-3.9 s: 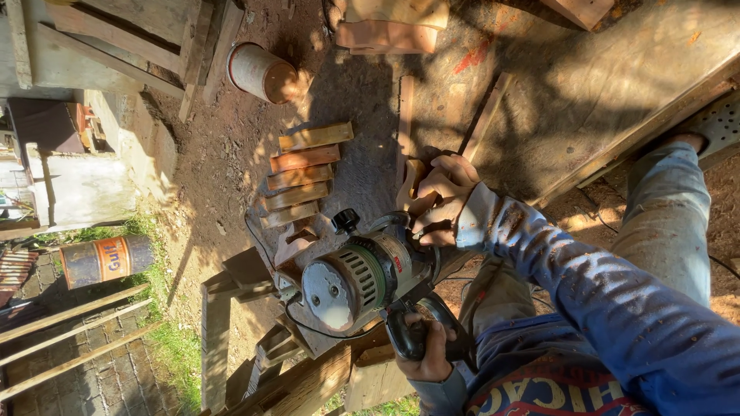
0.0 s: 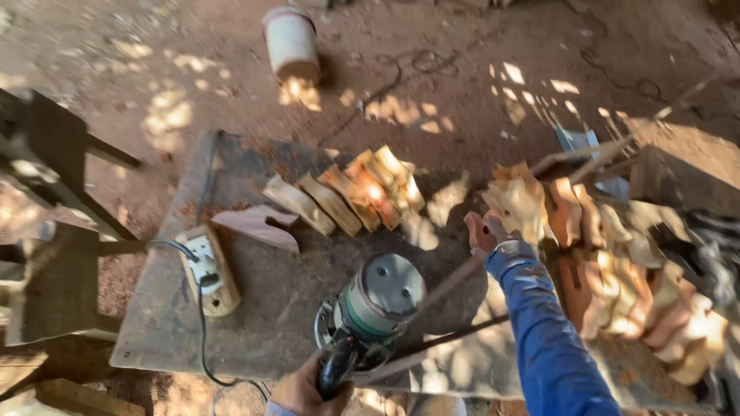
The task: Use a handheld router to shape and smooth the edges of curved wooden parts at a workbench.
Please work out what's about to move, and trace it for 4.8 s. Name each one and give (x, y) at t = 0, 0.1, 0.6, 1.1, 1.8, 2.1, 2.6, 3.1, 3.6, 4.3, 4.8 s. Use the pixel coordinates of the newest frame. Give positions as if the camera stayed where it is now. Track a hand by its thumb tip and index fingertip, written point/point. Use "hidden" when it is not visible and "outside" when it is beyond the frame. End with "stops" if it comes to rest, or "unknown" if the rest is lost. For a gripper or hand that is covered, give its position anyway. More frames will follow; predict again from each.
green and silver handheld router: (372, 314) (372, 314) (387, 314) (390, 283) (393, 291) (382, 288) (380, 289) (372, 275) (373, 269) (379, 265) (387, 267)
reddish curved notched wooden piece: (479, 233) (486, 241) (458, 330) (429, 341) (433, 353) (425, 353) (434, 353) (432, 361) (412, 345) (428, 350) (426, 352)
left hand: (344, 394)/(336, 353) (345, 395)/(335, 354) (361, 392)/(348, 351) (392, 373)/(375, 337) (386, 373)/(368, 352) (366, 370)/(357, 348) (355, 370)/(354, 357) (340, 352)/(341, 340) (340, 345)/(342, 331) (348, 344)/(349, 328) (355, 345)/(359, 331)
right hand: (504, 231)/(493, 217) (497, 231)/(495, 222) (469, 331)/(471, 328) (438, 346)/(466, 323) (435, 340)/(455, 313) (428, 336)/(443, 318) (438, 337)/(449, 326) (446, 337)/(453, 326) (439, 315)/(431, 319) (440, 325)/(447, 308) (443, 322)/(445, 314)

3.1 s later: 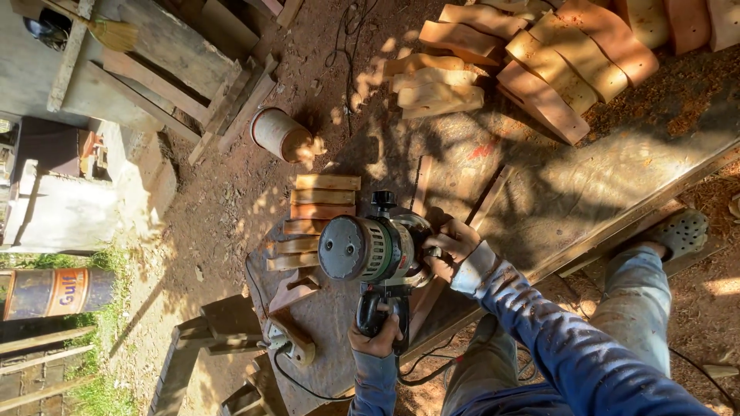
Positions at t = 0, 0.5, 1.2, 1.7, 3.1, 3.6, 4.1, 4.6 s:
green and silver handheld router: (372, 252) (370, 247) (365, 244) (367, 242) (367, 276) (364, 288) (361, 296) (363, 305)
reddish curved notched wooden piece: (430, 283) (432, 275) (432, 274) (433, 277) (426, 256) (423, 241) stops
left hand: (393, 318)/(385, 310) (393, 311)/(384, 303) (391, 309)/(382, 299) (394, 307)/(385, 298) (396, 341)/(387, 331) (395, 351)/(386, 342) (402, 359)/(390, 347) (411, 365)/(397, 354)
right hand: (432, 256)/(427, 244) (434, 236)/(437, 241) (428, 248)/(422, 232) (430, 244)/(425, 237) (431, 270)/(423, 260) (427, 282)/(422, 265) (423, 283)/(420, 267) (425, 289)/(421, 274)

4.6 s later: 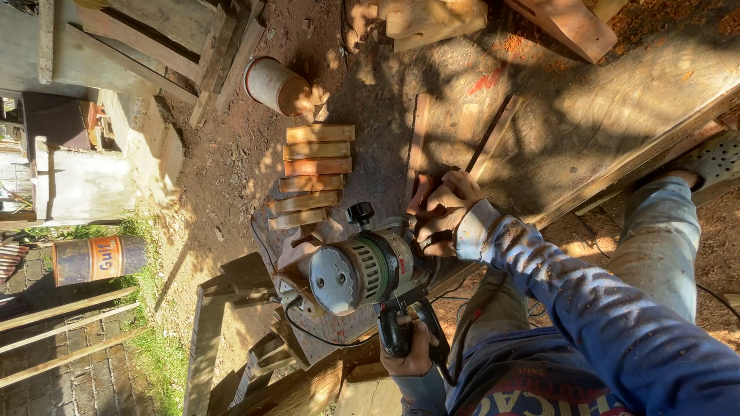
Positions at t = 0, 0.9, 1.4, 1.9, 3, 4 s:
green and silver handheld router: (368, 273) (371, 281) (360, 272) (342, 291) (383, 267) (421, 254)
reddish curved notched wooden piece: (421, 196) (422, 198) (417, 210) (419, 241) (430, 163) (450, 182)
left hand: (422, 328)/(407, 318) (429, 335)/(416, 325) (395, 336)/(378, 324) (360, 359)/(344, 335) (407, 334)/(387, 313) (451, 312)/(428, 288)
right hand: (429, 253)/(423, 238) (432, 257)/(425, 238) (436, 261)/(437, 246) (443, 236)/(432, 213) (433, 216)/(442, 216) (453, 134)/(423, 151)

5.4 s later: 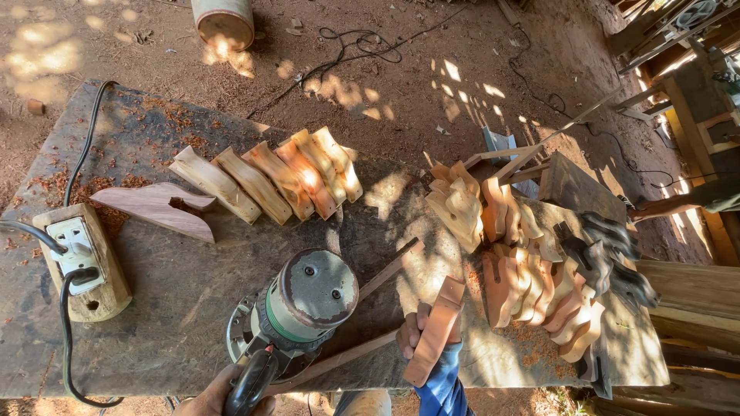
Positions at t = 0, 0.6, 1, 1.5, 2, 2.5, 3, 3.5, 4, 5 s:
green and silver handheld router: (296, 318) (293, 317) (295, 314) (294, 316) (298, 299) (295, 268) (390, 256) (361, 253) (359, 249) (367, 249)
reddish curved notched wooden piece: (435, 330) (427, 328) (422, 306) (423, 278) (398, 300) (379, 315) (390, 321) (383, 322) (384, 328) (396, 339)
left hand: (270, 406)/(259, 365) (267, 407)/(257, 365) (271, 404)/(259, 360) (269, 407)/(255, 364) (295, 397)/(274, 358) (288, 360)/(275, 333) (369, 326)/(361, 306) (339, 331)/(332, 311) (327, 330)/(327, 314) (319, 324)/(324, 305)
right hand: (455, 313)/(425, 327) (462, 306)/(424, 291) (441, 301)/(438, 271) (405, 290)/(431, 259) (376, 340)/(383, 289) (413, 296)/(405, 283) (408, 322)/(435, 306) (395, 311)/(420, 289) (403, 309)/(409, 292) (419, 324)/(425, 324)

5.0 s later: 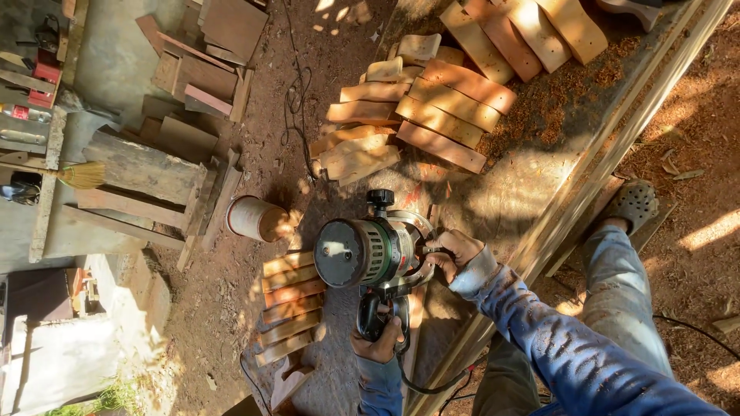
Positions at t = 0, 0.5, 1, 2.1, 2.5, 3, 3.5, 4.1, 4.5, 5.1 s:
green and silver handheld router: (368, 254) (368, 253) (367, 253) (367, 251) (362, 257) (358, 266) (357, 271) (352, 275) (348, 277) (348, 292)
left hand: (396, 323)/(385, 312) (393, 320)/(384, 308) (391, 321)/(382, 309) (391, 320)/(382, 308) (390, 324)/(379, 314) (386, 332)/(376, 321) (384, 336)/(375, 324) (382, 337)/(371, 327) (383, 340)/(372, 329) (383, 353)/(371, 342)
right hand: (432, 255)/(433, 251) (432, 252)/(439, 248) (434, 254)/(442, 250) (433, 252)/(439, 248) (432, 258)/(429, 247) (434, 266)/(424, 257) (421, 268)/(416, 257) (417, 269)/(412, 255) (414, 270)/(407, 254) (412, 275)/(411, 263)

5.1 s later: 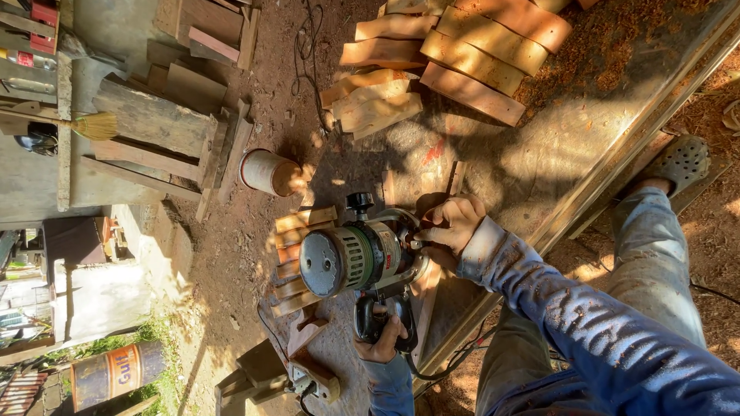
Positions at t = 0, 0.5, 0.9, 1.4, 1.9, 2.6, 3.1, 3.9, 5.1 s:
green and silver handheld router: (357, 260) (357, 275) (352, 281) (353, 280) (354, 280) (360, 320) (379, 305) (394, 277) (399, 264)
reddish curved notched wooden piece: (427, 266) (425, 260) (423, 253) (423, 250) (425, 256) (439, 254) (453, 239) (387, 220) (397, 194)
left hand: (393, 322)/(381, 311) (393, 334)/(380, 323) (395, 335)/(382, 326) (401, 332)/(389, 324) (399, 335)/(386, 322) (376, 386)/(366, 367) (404, 370)/(390, 352) (427, 336)/(409, 313) (434, 323)/(417, 302)
right hand: (426, 246)/(425, 232) (426, 262)/(415, 249) (419, 258)/(418, 246) (420, 258)/(410, 243) (420, 254)/(410, 237) (450, 269)/(437, 220) (466, 256)/(453, 206) (413, 233)/(401, 216) (424, 232)/(420, 210)

